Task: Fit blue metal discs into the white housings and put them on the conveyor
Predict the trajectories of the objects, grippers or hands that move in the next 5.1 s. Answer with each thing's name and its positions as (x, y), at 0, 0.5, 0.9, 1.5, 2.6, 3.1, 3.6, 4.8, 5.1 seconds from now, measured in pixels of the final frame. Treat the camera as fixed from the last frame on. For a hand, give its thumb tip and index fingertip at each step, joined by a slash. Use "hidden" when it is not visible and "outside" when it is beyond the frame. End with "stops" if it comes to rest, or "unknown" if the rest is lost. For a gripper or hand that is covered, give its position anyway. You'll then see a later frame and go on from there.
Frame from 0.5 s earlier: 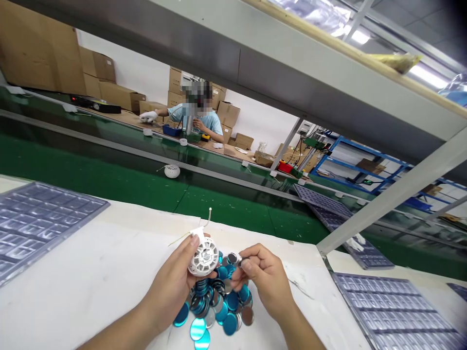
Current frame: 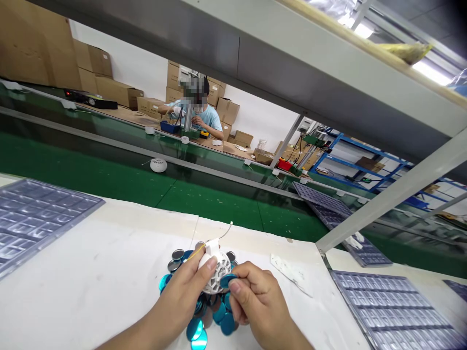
white round housing: (217, 270) (214, 271) (217, 279) (234, 302) hidden (162, 161) stops
white round housing: hidden hidden hidden hidden (422, 292) (417, 289) (218, 263) (216, 266) (213, 267)
blue metal disc: (228, 282) (224, 285) (225, 286) (221, 309) hidden hidden hidden hidden hidden
right hand: (229, 282)/(227, 294) (227, 282)/(232, 295) (229, 282)/(237, 297) (228, 311)/(210, 268) (353, 253)/(350, 246) (409, 283)/(425, 288) (215, 276)/(232, 225) (228, 275)/(217, 272) (230, 274)/(222, 273)

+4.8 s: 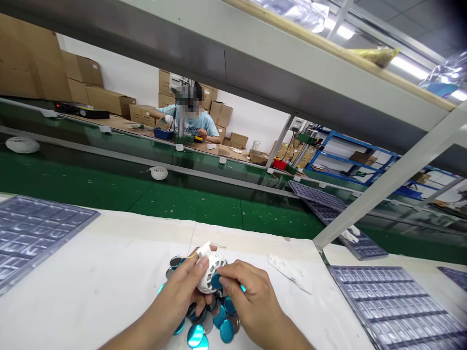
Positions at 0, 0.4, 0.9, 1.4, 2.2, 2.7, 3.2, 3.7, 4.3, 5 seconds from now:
white round housing: (212, 271) (208, 272) (209, 286) (206, 306) (215, 287) (121, 220) (10, 142) stops
white round housing: hidden hidden hidden hidden hidden (392, 267) (365, 275) (204, 264) (211, 271) (211, 269)
blue metal disc: (217, 281) (218, 280) (214, 297) (211, 323) (216, 300) hidden hidden hidden hidden hidden
left hand: (209, 254)/(215, 250) (212, 264)/(213, 251) (213, 290)/(215, 260) (221, 330)/(218, 273) (214, 285)/(218, 269) unknown

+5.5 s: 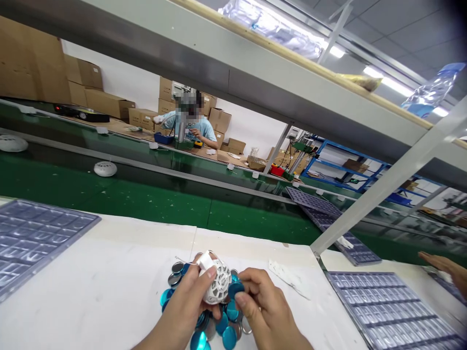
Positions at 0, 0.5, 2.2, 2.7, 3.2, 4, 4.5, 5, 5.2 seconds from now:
white round housing: (215, 282) (219, 286) (228, 296) (198, 247) (243, 295) (243, 298) (189, 235) (184, 231) (171, 219)
blue metal disc: (236, 289) (227, 293) hidden (190, 243) hidden hidden hidden hidden hidden
left hand: (215, 265)/(216, 257) (222, 273)/(222, 264) (229, 297)/(224, 274) (197, 243)/(198, 239) (236, 329)/(232, 273) (249, 330)/(246, 279) (178, 227)/(187, 227) (170, 230)/(189, 231) (179, 231)/(189, 235)
right hand: (241, 293)/(234, 283) (233, 294)/(222, 290) (204, 319)/(215, 271) (244, 259)/(242, 260) (244, 309)/(224, 264) (249, 269)/(223, 276) (253, 248)/(248, 253) (247, 254)/(243, 261) (247, 253)/(242, 261)

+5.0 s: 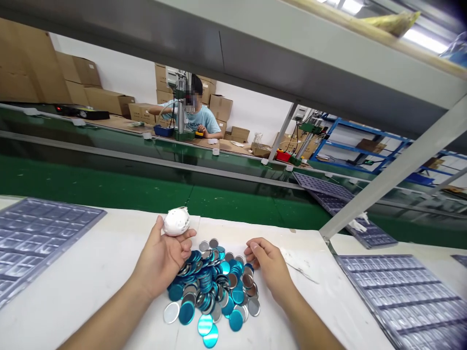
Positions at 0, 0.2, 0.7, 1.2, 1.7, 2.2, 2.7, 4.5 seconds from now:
white round housing: (176, 222) (160, 210) (112, 196) (112, 196) (112, 196) (112, 196) (112, 196) hidden
pile of blue and silver discs: (210, 289) (210, 289) (211, 286) (213, 285) (215, 283) (215, 282) (215, 285) (225, 275)
left hand: (169, 221)/(189, 221) (178, 221)/(189, 225) (218, 285)/(221, 245) (214, 253)/(220, 250) (215, 294)/(221, 246) (218, 268)/(224, 250) (194, 343)/(202, 252) (214, 330)/(221, 248)
right hand: (250, 241)/(246, 248) (251, 240)/(246, 248) (212, 325)/(218, 250) (235, 262)/(228, 250) (219, 297)/(220, 247) (224, 275)/(222, 248) (231, 345)/(238, 252) (228, 254)/(228, 228)

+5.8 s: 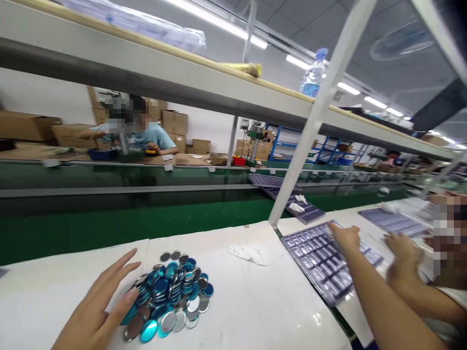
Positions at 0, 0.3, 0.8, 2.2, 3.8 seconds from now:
white round housing: (336, 227) (232, 243) (97, 265) (118, 272) (126, 277)
blue metal disc: hidden hidden hidden (146, 268) (133, 279)
right hand: (330, 222)/(343, 223) (229, 255)/(247, 216) (157, 257)/(162, 252) (141, 267)/(145, 273) (127, 275)/(154, 254)

